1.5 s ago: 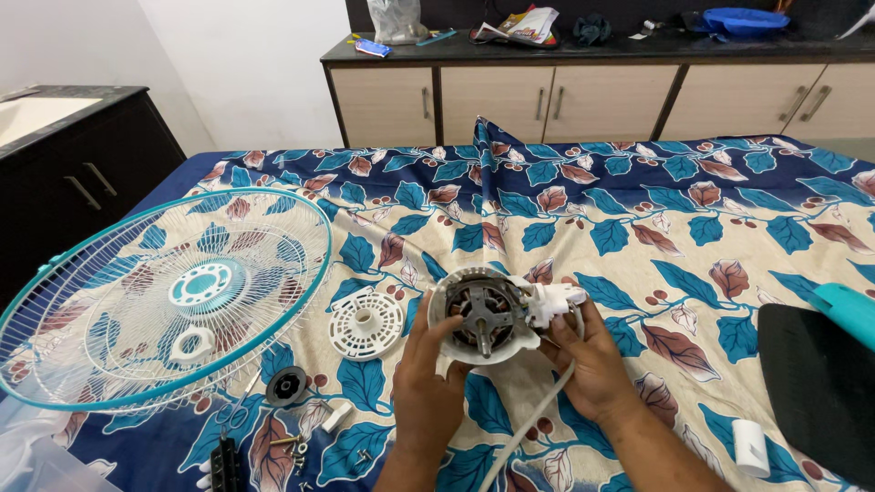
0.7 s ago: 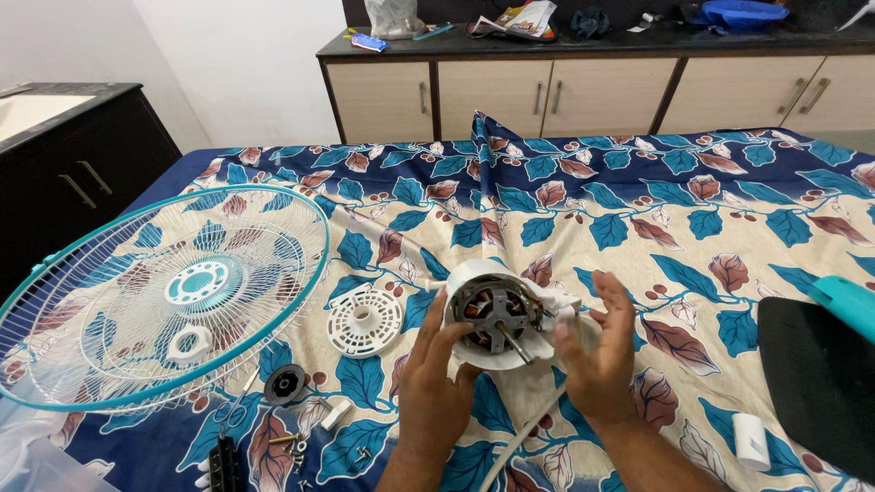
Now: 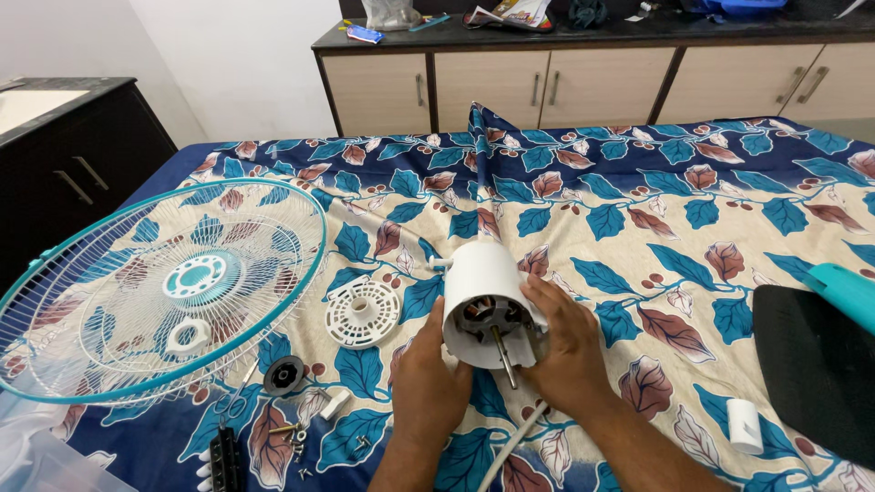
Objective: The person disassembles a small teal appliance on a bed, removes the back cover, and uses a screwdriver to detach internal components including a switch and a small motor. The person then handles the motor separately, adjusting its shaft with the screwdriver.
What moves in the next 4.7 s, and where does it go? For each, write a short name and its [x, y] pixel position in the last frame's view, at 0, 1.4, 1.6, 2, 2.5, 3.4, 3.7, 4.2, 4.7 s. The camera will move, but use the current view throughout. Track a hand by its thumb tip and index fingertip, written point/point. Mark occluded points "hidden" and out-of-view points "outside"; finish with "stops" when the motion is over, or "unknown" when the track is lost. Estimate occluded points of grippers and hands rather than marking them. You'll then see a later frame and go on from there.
yellow-handled screwdriver: hidden [452, 468] [452, 468] [467, 490] outside [700, 346] [671, 340] [561, 419] [560, 429]
grey motor cable: [515, 439] [515, 439] [515, 439] [524, 455] [514, 462] [658, 327] [669, 321] stops
left hand: [469, 356]/[440, 297] [366, 330]/[356, 315] [437, 443]/[419, 410] [443, 481]/[436, 462] outside/[486, 454] [509, 415]/[501, 402] [524, 426]/[510, 409] [519, 429]/[505, 397] [522, 440]/[513, 401]
right hand: [508, 364]/[526, 291] [566, 389]/[571, 336] [559, 428]/[562, 401] [559, 444]/[568, 433] [538, 476]/[536, 450] [680, 329]/[712, 309] [628, 330]/[623, 323] [541, 427]/[533, 398] [554, 436]/[540, 414]

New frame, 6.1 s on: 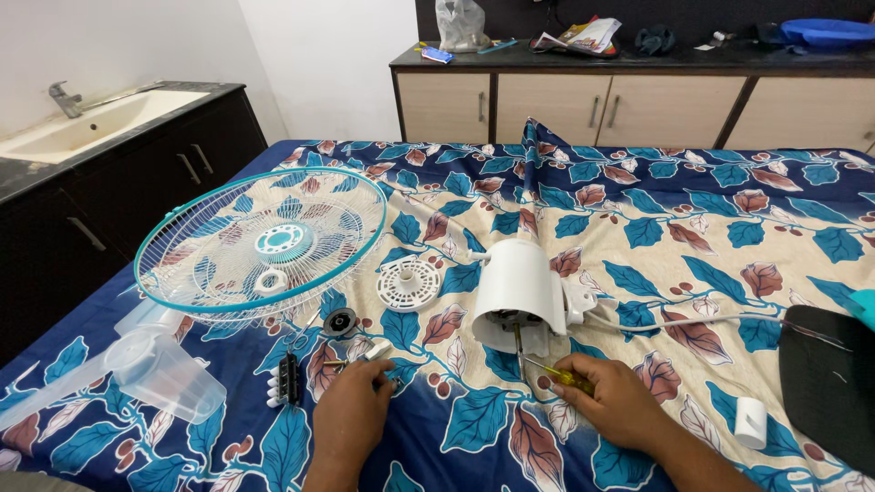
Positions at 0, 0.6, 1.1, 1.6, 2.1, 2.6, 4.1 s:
yellow-handled screwdriver: [562, 376] [580, 361] [583, 367] [543, 374] [528, 368] [541, 405] [546, 429]
left hand: [392, 387]/[389, 370] [466, 363]/[443, 332] [489, 311]/[458, 281] [490, 327]/[467, 293] [492, 327]/[468, 292] [492, 325]/[472, 288] [496, 322]/[477, 289]
right hand: [556, 388]/[553, 375] [563, 368]/[575, 375] [561, 367]/[572, 387] [521, 382]/[543, 389] [511, 370]/[524, 379] [516, 423]/[539, 395] [521, 365]/[523, 367]

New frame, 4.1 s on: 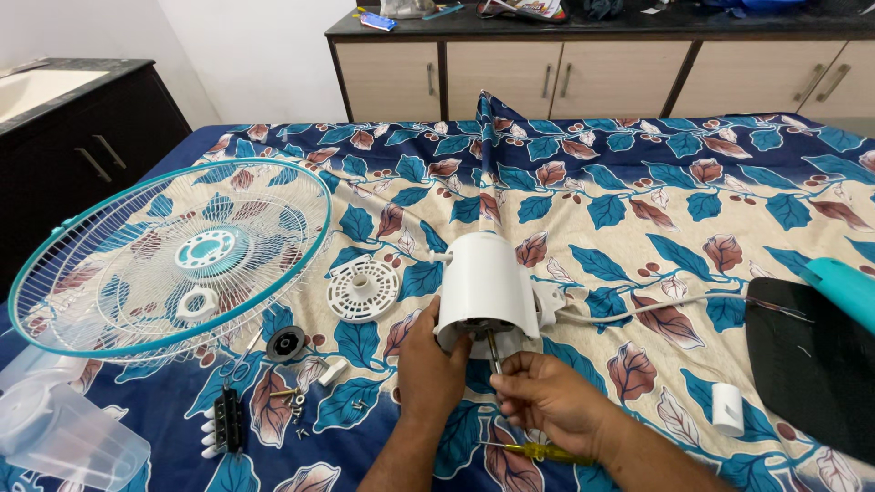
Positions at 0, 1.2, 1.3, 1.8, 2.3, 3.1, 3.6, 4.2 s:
left hand: [467, 335]/[443, 298] [482, 345]/[444, 296] [481, 344]/[445, 295] [480, 344]/[445, 295] [486, 348]/[445, 294] [481, 339]/[443, 294] [479, 336]/[442, 294] [460, 349]/[433, 358]

